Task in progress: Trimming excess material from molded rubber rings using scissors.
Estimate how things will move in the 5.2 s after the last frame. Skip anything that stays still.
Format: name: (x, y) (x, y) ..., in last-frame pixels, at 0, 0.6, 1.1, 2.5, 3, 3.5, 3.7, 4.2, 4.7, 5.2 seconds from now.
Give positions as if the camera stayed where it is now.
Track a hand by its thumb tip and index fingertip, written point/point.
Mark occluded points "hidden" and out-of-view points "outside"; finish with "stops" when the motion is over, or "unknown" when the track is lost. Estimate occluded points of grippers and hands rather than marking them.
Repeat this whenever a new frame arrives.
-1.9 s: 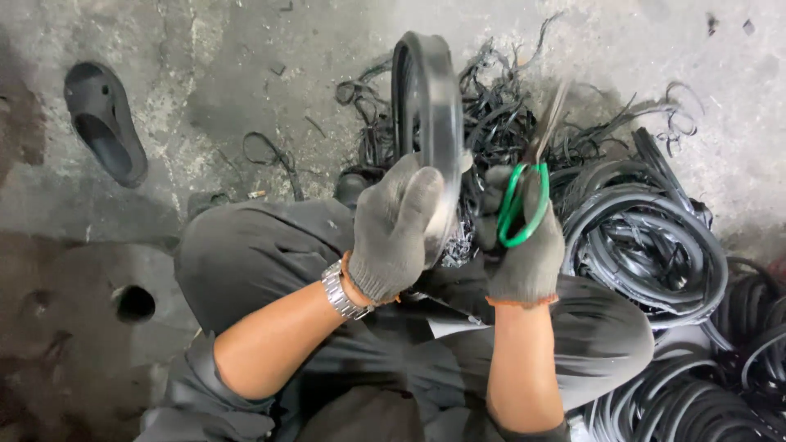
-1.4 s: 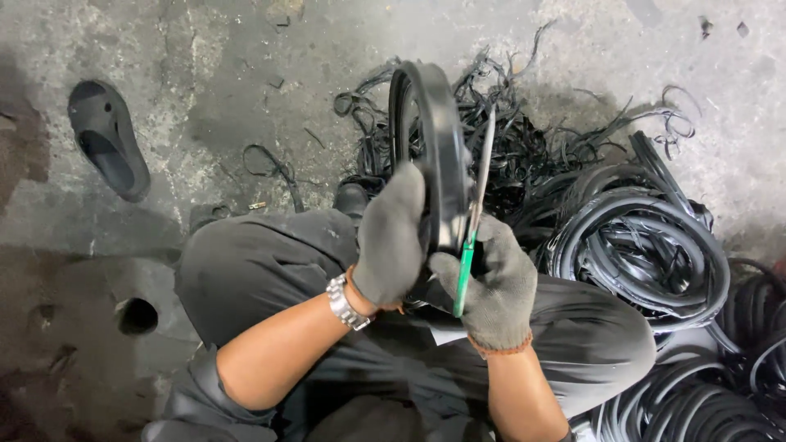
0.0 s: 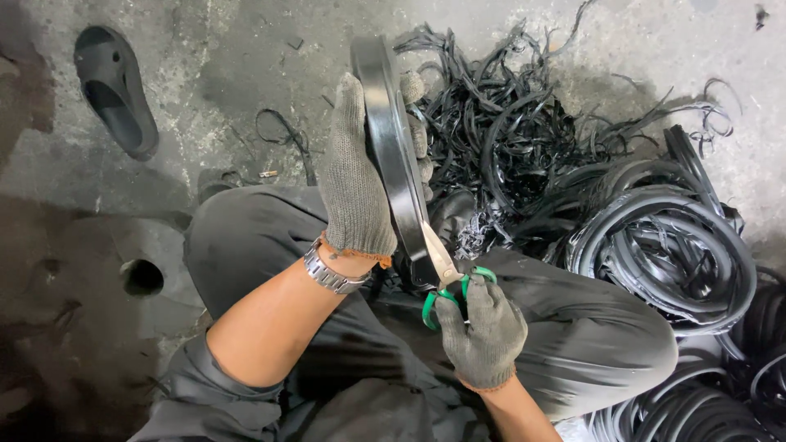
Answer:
green-handled scissors: (450, 275) (451, 273) (450, 271) (464, 249) (517, 203) (539, 227) (505, 235) (484, 243) (457, 267) (457, 263)
smooth black rubber ring: (393, 160) (403, 154) (396, 149) (400, 126) (441, 137) (463, 161) (462, 152) (399, 148) (398, 148) (409, 145)
left hand: (347, 87)/(408, 114) (366, 111)/(415, 111) (367, 120)/(413, 110) (408, 152)/(417, 124) (449, 160)/(475, 154) (468, 180)/(474, 191) (455, 165)/(495, 163) (365, 90)/(418, 99) (355, 82)/(416, 109) (379, 80)/(428, 108)
right hand: (440, 299)/(471, 273) (440, 300)/(469, 275) (438, 303)/(469, 277) (454, 286)/(474, 258) (508, 236)/(510, 213) (505, 254)/(511, 230) (459, 266)/(487, 232) (462, 263)/(476, 246) (452, 300)/(478, 272) (447, 296)/(476, 267)

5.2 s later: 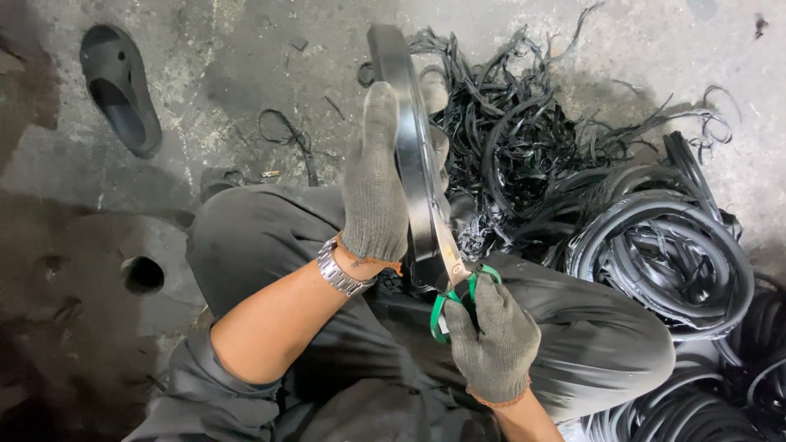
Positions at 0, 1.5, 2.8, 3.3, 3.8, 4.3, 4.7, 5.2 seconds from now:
green-handled scissors: (457, 269) (450, 273) (487, 237) (549, 178) (594, 188) (501, 237) (462, 248) (460, 261)
smooth black rubber ring: (408, 153) (396, 144) (434, 138) (455, 154) (476, 198) (443, 146) (424, 182) (395, 128)
left hand: (378, 91)/(427, 117) (366, 105)/(409, 118) (453, 173)/(483, 149) (455, 171)/(480, 175) (463, 201)/(487, 209) (461, 191)/(482, 174) (387, 91)/(436, 124) (357, 80)/(418, 116)
right hand: (447, 303)/(476, 274) (441, 306)/(471, 282) (472, 269)/(491, 239) (547, 200)/(519, 189) (628, 167)/(584, 173) (456, 276)/(481, 244) (422, 285)/(454, 243) (457, 289)/(465, 265)

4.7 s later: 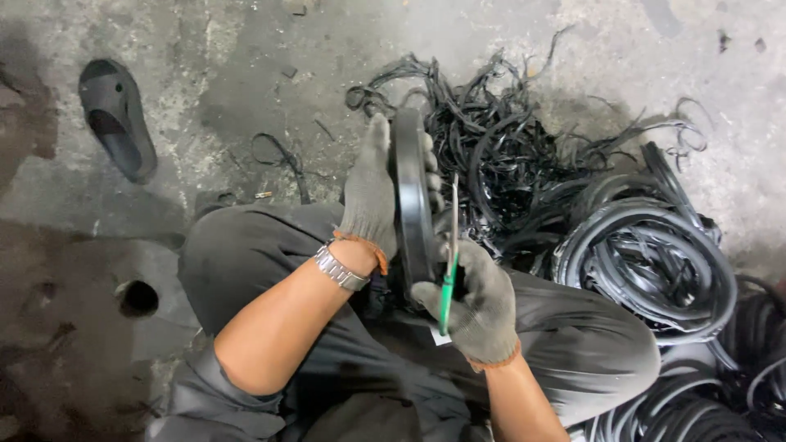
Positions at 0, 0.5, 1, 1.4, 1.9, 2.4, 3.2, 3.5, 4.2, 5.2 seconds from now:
green-handled scissors: (452, 258) (451, 270) (442, 283) (439, 279) (437, 275) (438, 260) (491, 228) (463, 239) (444, 281) (435, 277)
smooth black rubber ring: (413, 196) (383, 147) (379, 152) (383, 154) (383, 151) (387, 139) (431, 157) (427, 166) (378, 156) (377, 161)
left hand: (375, 114)/(422, 142) (346, 105)/(404, 135) (336, 103)/(401, 130) (350, 122)/(400, 126) (358, 122)/(404, 135) (369, 136)/(406, 138) (429, 178)/(453, 177) (377, 131)/(434, 147) (337, 104)/(393, 118) (334, 100)/(390, 116)
right hand: (415, 295)/(444, 253) (449, 298)/(456, 274) (435, 308)/(461, 280) (433, 308)/(458, 282) (430, 308)/(457, 280) (432, 293)/(455, 266) (458, 257)/(477, 228) (422, 285)/(447, 248) (442, 306)/(461, 283) (426, 305)/(453, 276)

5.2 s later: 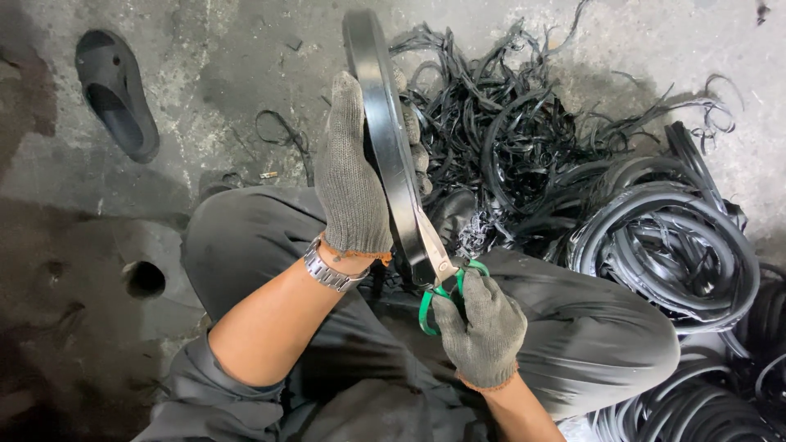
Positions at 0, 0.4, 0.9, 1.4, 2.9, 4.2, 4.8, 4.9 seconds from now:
green-handled scissors: (445, 268) (446, 268) (452, 258) (486, 222) (471, 274) (449, 276) (515, 220) (523, 208)
smooth black rubber ring: (387, 145) (387, 138) (401, 137) (430, 132) (406, 153) (400, 157) (432, 159) (429, 159)
left hand: (340, 75)/(402, 94) (349, 88)/(403, 96) (377, 112)/(414, 108) (434, 147)/(456, 144) (368, 104)/(429, 126) (355, 105)/(416, 137) (407, 129)/(455, 139) (410, 133)/(445, 149)
right hand: (434, 297)/(464, 268) (438, 300)/(466, 271) (440, 292)/(467, 266) (477, 259)/(494, 231) (465, 297)/(480, 274) (439, 301)/(471, 279) (506, 248)/(512, 221) (507, 231)/(519, 216)

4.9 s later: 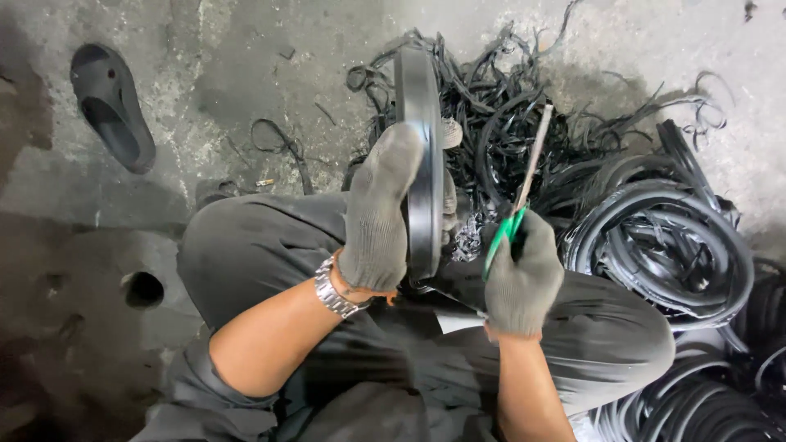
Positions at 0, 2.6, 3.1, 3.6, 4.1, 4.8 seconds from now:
green-handled scissors: (519, 206) (659, 340) (516, 180) (429, 172) (479, 166) (479, 166)
smooth black rubber ring: (421, 160) outside hidden hidden hidden hidden
black rubber ring with ragged flash: (661, 254) (661, 254) (661, 254) (661, 254) (664, 244) outside
right hand: (503, 230)/(516, 215) (649, 313)/(642, 308) (487, 188)/(480, 193) (426, 180)/(431, 164) (590, 170)/(613, 192) outside

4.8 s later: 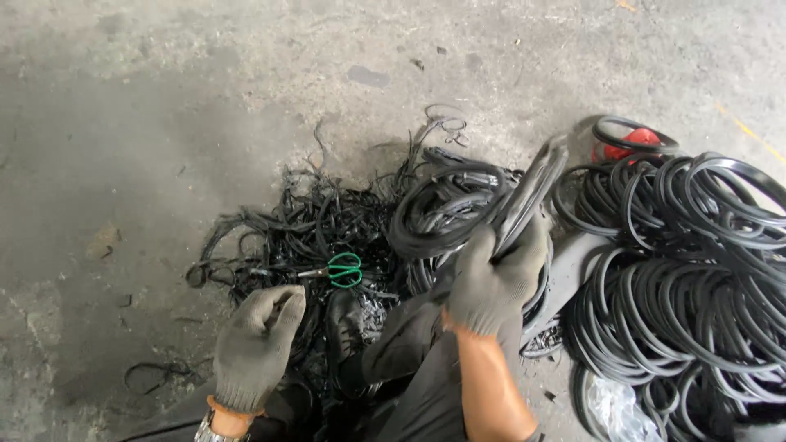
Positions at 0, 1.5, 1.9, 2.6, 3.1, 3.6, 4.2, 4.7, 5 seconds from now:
black rubber ring with ragged flash: (526, 206) (167, 314) (197, 302) outside outside outside (160, 331) outside outside
wide black rubber flash strip: hidden hidden (303, 257) (341, 279) (370, 238) hidden hidden hidden hidden
thin black rubber flash strip: hidden hidden hidden hidden hidden hidden hidden (400, 214) (373, 234)
left hand: (300, 296)/(297, 289) (238, 272)/(277, 261) (312, 282)/(304, 259) (32, 283)/(105, 262) outside outside (210, 293)/(248, 274) outside/(45, 313) outside
right hand: (492, 229)/(528, 209) (304, 315)/(301, 282) (324, 270)/(330, 266) (394, 286)/(376, 296) (443, 175)/(439, 194) (286, 340)/(280, 283) (301, 337)/(303, 322) (474, 185)/(466, 200) (418, 194)/(416, 202)

